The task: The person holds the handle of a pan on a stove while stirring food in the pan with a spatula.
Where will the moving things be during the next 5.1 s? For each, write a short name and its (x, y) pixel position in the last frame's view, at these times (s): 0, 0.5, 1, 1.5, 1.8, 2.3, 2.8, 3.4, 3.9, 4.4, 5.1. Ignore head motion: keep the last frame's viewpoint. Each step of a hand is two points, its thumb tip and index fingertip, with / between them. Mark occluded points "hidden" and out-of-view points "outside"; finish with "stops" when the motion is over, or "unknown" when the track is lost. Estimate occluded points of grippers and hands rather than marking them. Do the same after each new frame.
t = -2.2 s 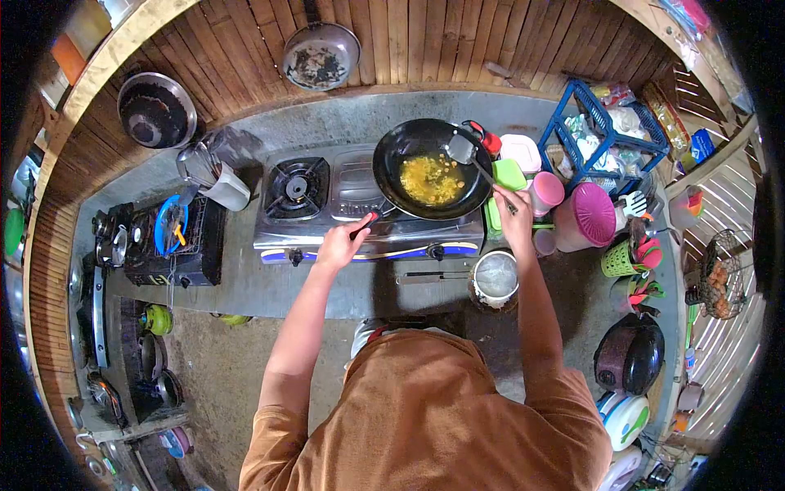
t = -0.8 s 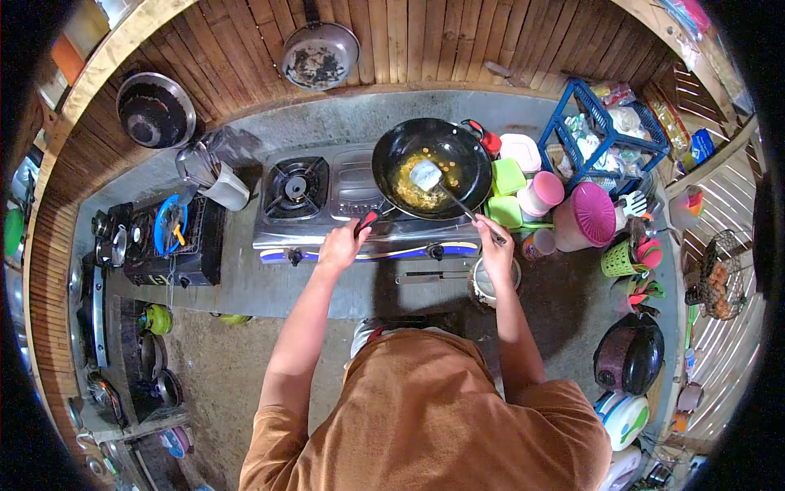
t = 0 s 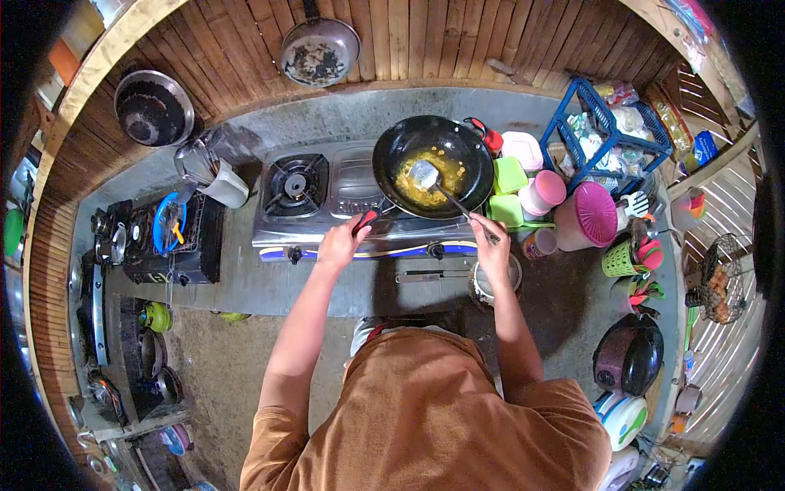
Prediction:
metal spatula with dark handle: (448, 195) (471, 169) (451, 181) (479, 195) (456, 194) (465, 170) (455, 181) (463, 203) (476, 174) (447, 191) (486, 193)
right hand: (473, 223)/(473, 215) (482, 202)/(485, 193) (477, 212)/(478, 204) (494, 224)/(497, 215) (484, 219)/(484, 213) (481, 194)/(484, 187) (485, 209)/(485, 202) (484, 227)/(485, 220) (487, 208)/(491, 198) (470, 214)/(470, 207) (500, 214)/(502, 205)

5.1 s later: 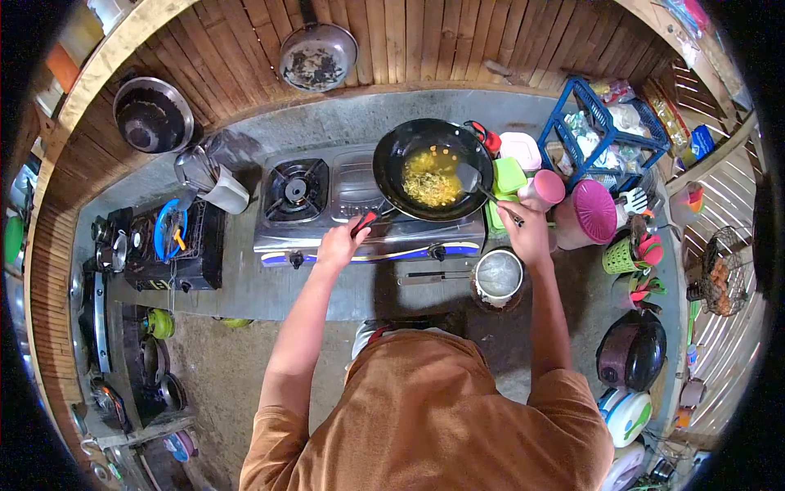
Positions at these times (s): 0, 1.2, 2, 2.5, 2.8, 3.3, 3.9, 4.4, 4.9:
metal spatula with dark handle: (486, 194) (432, 202) (471, 166) (467, 176) (489, 161) (467, 177) (488, 180) (447, 180) (479, 198)
right hand: (500, 214)/(502, 205) (458, 237)/(459, 234) (495, 172)/(492, 168) (494, 181)/(493, 176) (507, 155)/(507, 154) (500, 163)/(495, 161) (503, 160)/(508, 166) (480, 167)/(478, 172) (514, 177)/(509, 183)

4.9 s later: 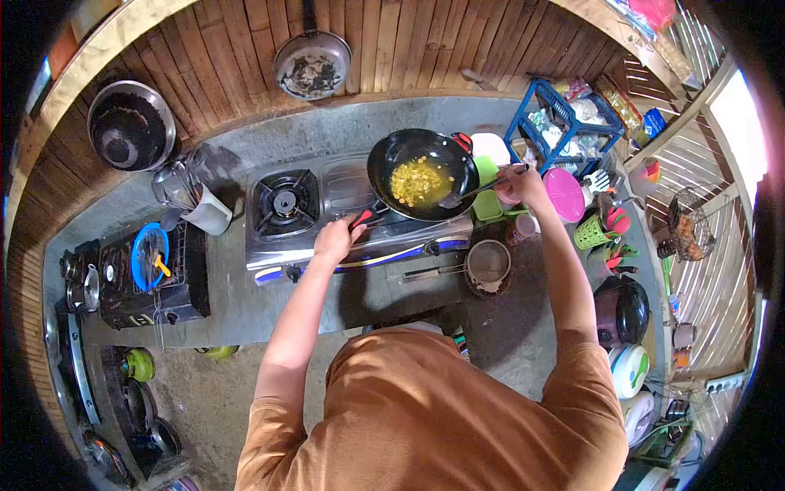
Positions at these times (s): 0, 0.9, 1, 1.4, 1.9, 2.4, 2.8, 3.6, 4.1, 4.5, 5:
metal spatula with dark handle: (475, 190) (476, 190) (464, 186) (448, 175) (475, 198) (452, 180) (471, 192) (477, 182) (443, 172) (452, 205) (438, 196)
right hand: (504, 169)/(498, 174) (499, 181)/(502, 182) (490, 177)/(491, 178) (471, 174)/(469, 176) (500, 178)/(499, 184) (482, 170)/(480, 172) (492, 163)/(495, 181) (498, 161)/(502, 173) (467, 171)/(465, 169) (479, 228)/(471, 214) (458, 224)/(449, 216)

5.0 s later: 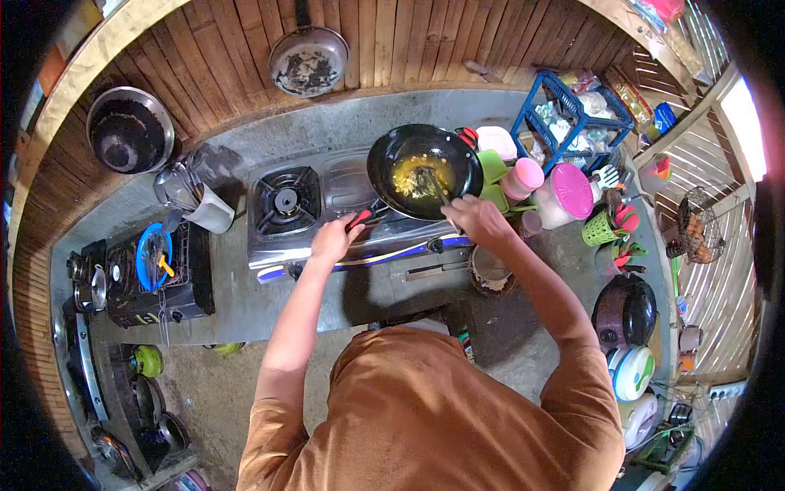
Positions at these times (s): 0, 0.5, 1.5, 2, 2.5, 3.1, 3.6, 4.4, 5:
metal spatula with dark handle: (439, 194) (484, 175) (476, 175) (453, 173) (467, 187) (477, 183) (453, 171) (460, 173) (479, 172)
right hand: (459, 224)/(450, 215) (511, 163)/(513, 170) (501, 161)/(503, 170) (486, 161)/(483, 167) (496, 156)/(494, 169) (506, 152)/(510, 170) (480, 163)/(479, 169) (487, 168)/(483, 170) (507, 170)/(505, 171)

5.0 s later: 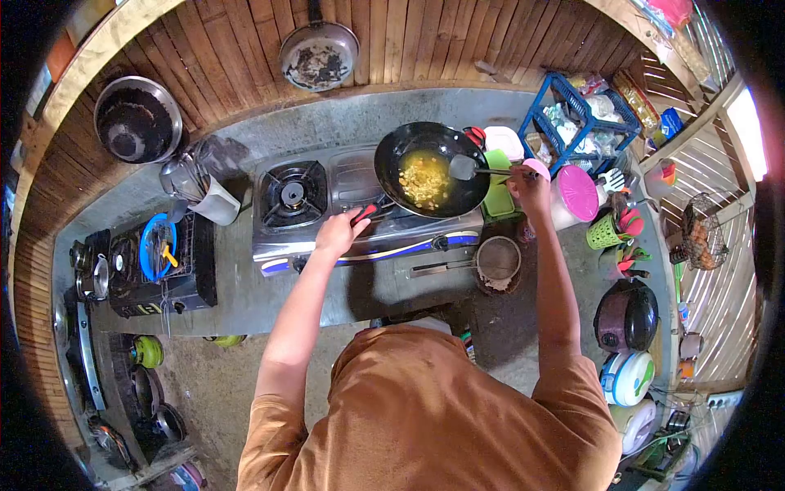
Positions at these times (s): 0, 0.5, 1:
metal spatula with dark handle: (486, 171) (457, 173) (484, 184)
right hand: (514, 169)/(513, 171) (492, 173)/(490, 171) (510, 154)/(514, 170)

